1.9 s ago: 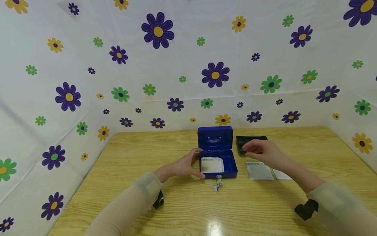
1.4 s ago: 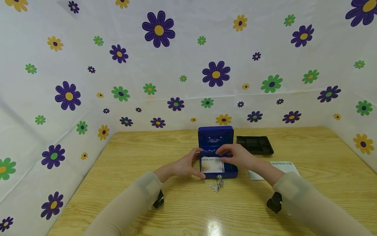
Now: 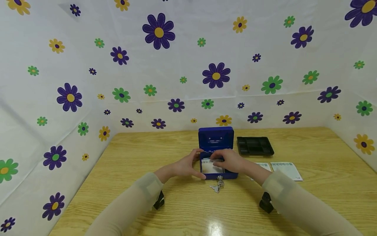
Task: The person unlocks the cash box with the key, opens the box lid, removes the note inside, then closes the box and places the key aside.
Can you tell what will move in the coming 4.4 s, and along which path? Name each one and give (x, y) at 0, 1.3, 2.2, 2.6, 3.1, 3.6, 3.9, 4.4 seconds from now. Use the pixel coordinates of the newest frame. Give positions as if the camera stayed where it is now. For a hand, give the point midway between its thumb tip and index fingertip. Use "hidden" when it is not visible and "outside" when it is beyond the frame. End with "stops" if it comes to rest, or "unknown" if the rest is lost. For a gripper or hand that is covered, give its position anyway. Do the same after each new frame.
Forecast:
white and brown play banknote: (212, 166) (216, 159) (269, 158) (295, 165) (317, 167) (316, 171) (312, 172) (312, 172)
right hand: (212, 161) (215, 150) (266, 147) (292, 153) (310, 154) (308, 160) (305, 161) (302, 158)

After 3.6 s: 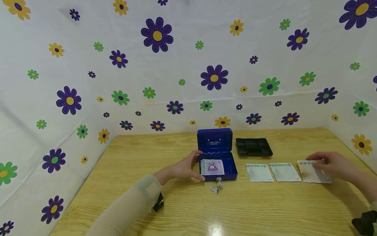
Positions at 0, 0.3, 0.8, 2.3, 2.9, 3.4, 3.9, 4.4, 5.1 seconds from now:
purple monster play banknote: (214, 167) (214, 167) (214, 167) (213, 167) (215, 168) (215, 168) (216, 167) (215, 167) (227, 157)
right hand: (306, 161) (303, 162) (300, 159) (214, 162) (212, 163) (212, 163) (212, 162) (211, 161) (224, 147)

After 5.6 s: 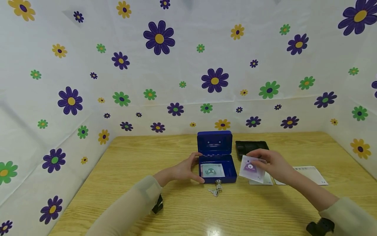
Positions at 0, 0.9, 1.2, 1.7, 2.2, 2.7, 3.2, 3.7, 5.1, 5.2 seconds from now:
purple monster play banknote: (252, 169) (266, 198) (266, 199) (265, 198) stops
teal monster play banknote: (213, 170) (213, 170) (213, 170) (213, 170) (213, 170) (213, 170) (213, 170) (213, 170) (218, 162) (220, 160)
right hand: (248, 158) (257, 188) (257, 189) (257, 187) (236, 165) (214, 163) (211, 165) (211, 167) (215, 152) (218, 150)

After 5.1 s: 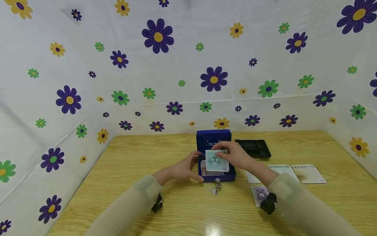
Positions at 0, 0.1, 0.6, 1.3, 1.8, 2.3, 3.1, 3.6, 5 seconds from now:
teal monster play banknote: (217, 161) (219, 158) (245, 161) (292, 184) (297, 194) (294, 194) (292, 189) stops
right hand: (214, 151) (217, 149) (241, 150) (284, 171) (286, 182) (284, 185) (254, 169) (218, 161) (210, 164)

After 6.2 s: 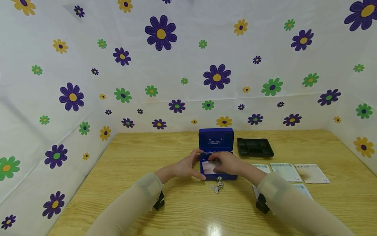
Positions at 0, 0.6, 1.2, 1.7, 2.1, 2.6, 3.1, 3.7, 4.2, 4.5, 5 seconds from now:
pink play banknote: (214, 167) (215, 166) (215, 166) (218, 161) (232, 154) (279, 167) (325, 181) (332, 194) stops
right hand: (211, 164) (211, 163) (211, 159) (215, 150) (230, 144) (272, 154) (314, 167) (318, 179) (316, 184) (316, 184) (290, 169)

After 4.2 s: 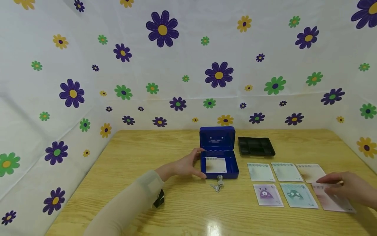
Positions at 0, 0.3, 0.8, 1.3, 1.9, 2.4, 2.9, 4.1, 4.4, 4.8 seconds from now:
white and brown play banknote: (216, 165) (216, 165) (216, 165) (216, 165) (216, 165) (217, 167) (218, 166) (220, 157) (230, 153) (254, 162)
right hand: (318, 184) (318, 184) (291, 169) (239, 157) (216, 159) (214, 161) (213, 162) (217, 147) (228, 143) (250, 150)

